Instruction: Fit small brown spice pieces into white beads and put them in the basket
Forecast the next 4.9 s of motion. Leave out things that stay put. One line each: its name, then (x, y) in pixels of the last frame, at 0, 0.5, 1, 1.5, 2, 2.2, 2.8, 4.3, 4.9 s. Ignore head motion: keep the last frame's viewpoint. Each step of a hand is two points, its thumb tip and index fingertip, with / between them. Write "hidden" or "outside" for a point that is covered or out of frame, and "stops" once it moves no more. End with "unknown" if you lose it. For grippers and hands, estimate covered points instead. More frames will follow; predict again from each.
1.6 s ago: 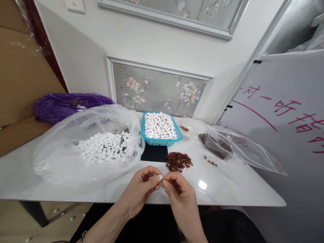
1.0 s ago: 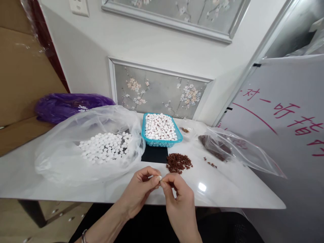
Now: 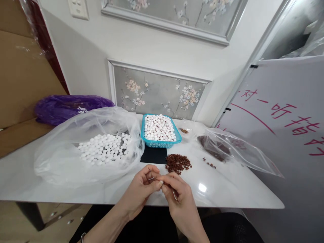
white bead: (161, 182) (161, 180) (158, 175) hidden hidden hidden hidden hidden hidden
small brown spice piece: (160, 183) (161, 184) (158, 176) hidden hidden hidden hidden hidden hidden
left hand: (163, 182)/(159, 174) (161, 180)/(160, 171) (158, 171)/(158, 176) (159, 130)/(157, 128) (106, 157)/(110, 159) (107, 158)/(111, 161) (156, 173)/(158, 172) (159, 176)/(162, 175) (166, 186)/(168, 187)
right hand: (163, 185)/(154, 178) (168, 181)/(163, 169) (179, 176)/(174, 177) (175, 177)/(173, 172) (177, 177)/(174, 177) (180, 176)/(176, 174) (182, 173)/(178, 171) (180, 172)/(176, 169) (172, 186)/(167, 183)

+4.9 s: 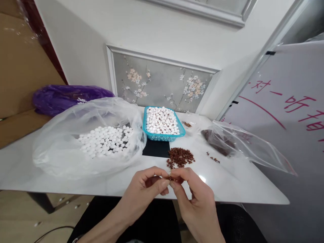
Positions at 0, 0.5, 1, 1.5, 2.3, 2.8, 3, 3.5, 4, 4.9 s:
small brown spice piece: (170, 179) (170, 182) (172, 182) (172, 181) (185, 184) (194, 187) (196, 166) (179, 184) hidden hidden
left hand: (169, 180)/(171, 182) (168, 182)/(172, 191) (169, 181)/(173, 188) (169, 182)/(173, 189) (168, 182)/(171, 192) (168, 182)/(171, 191) (167, 180)/(171, 191) (171, 185)/(175, 194) (171, 184)/(172, 194) (173, 181)/(178, 192)
right hand: (175, 181)/(170, 178) (176, 184)/(173, 185) (182, 178)/(177, 181) (183, 178)/(177, 182) (197, 188)/(196, 181) (199, 182)/(198, 177) (201, 167)/(199, 165) (184, 181)/(178, 179) (209, 156)/(207, 153) (184, 193)/(185, 191)

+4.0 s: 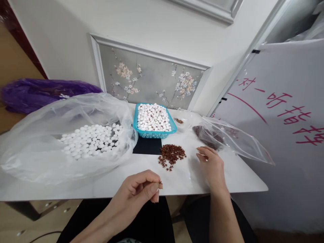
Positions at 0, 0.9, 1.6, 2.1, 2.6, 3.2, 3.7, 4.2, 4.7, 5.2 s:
white bead: (157, 190) (161, 187) (159, 182) (157, 182) (156, 183) (152, 176) (152, 179) (152, 174) (156, 118) hidden
small brown spice piece: hidden (170, 188) (163, 185) (159, 186) (158, 185) hidden hidden hidden hidden hidden
left hand: (160, 183)/(161, 193) (162, 179)/(168, 190) (159, 179)/(159, 179) (159, 182)/(156, 184) (159, 185)/(155, 185) (154, 176)/(152, 165) (155, 180)/(155, 170) (153, 172)/(153, 166) (157, 120)/(161, 120) (98, 140)/(106, 137)
right hand: (199, 152)/(197, 149) (173, 190)/(174, 189) (166, 185)/(166, 190) (163, 185)/(163, 191) (160, 181)/(162, 186) (156, 179)/(146, 171) (155, 180)/(146, 177) (157, 179)/(151, 167) (167, 171)/(164, 166) (163, 173)/(159, 169)

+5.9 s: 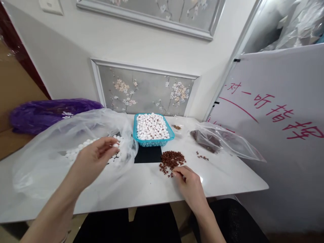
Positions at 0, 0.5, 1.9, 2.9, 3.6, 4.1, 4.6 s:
white bead: (116, 146) (151, 178) (142, 178) (143, 178) (145, 183) (147, 185) (144, 183)
left hand: (118, 151)/(118, 146) (152, 178)/(154, 177) (141, 178)/(143, 178) (144, 179)/(143, 181) (145, 182)/(143, 174) (148, 184)/(144, 175) (145, 181)/(144, 175)
right hand: (179, 172)/(173, 173) (176, 168)/(174, 171) (148, 179)/(147, 188) (148, 179)/(148, 186) (147, 187)/(139, 182) (149, 187)/(139, 186) (146, 187)/(137, 180)

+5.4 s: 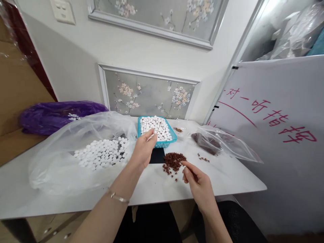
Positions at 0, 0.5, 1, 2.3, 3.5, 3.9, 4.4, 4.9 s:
white bead: hidden hidden hidden (152, 178) (154, 181) (155, 181) (154, 178) (163, 172)
left hand: (159, 136)/(157, 131) (118, 138)/(121, 135) (116, 163)/(121, 162) (152, 176)/(153, 181) (154, 178)/(152, 173) (156, 179)/(152, 175) (154, 178)/(153, 176) (163, 174)/(163, 170)
right hand: (186, 169)/(182, 163) (179, 179)/(177, 182) (178, 178)/(177, 182) (159, 179)/(158, 186) (158, 182)/(149, 177) (159, 181)/(150, 181) (160, 180)/(153, 175) (181, 174)/(176, 170)

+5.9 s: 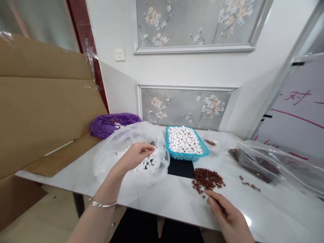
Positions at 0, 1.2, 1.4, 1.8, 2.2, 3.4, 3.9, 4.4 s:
small brown spice piece: hidden (201, 194) (191, 188) (187, 186) (186, 186) hidden hidden hidden
left hand: (155, 153)/(157, 152) (183, 186)/(184, 182) (181, 183)/(184, 181) (182, 184)/(183, 182) (183, 185)/(184, 182) (184, 185)/(184, 188) (185, 188)/(181, 179) (186, 190)/(183, 179)
right hand: (208, 200)/(206, 194) (205, 189)/(205, 190) (193, 188)/(191, 192) (190, 185)/(188, 191) (189, 185)/(189, 190) (187, 185)/(187, 190) (188, 193)/(179, 185) (188, 195)/(181, 188)

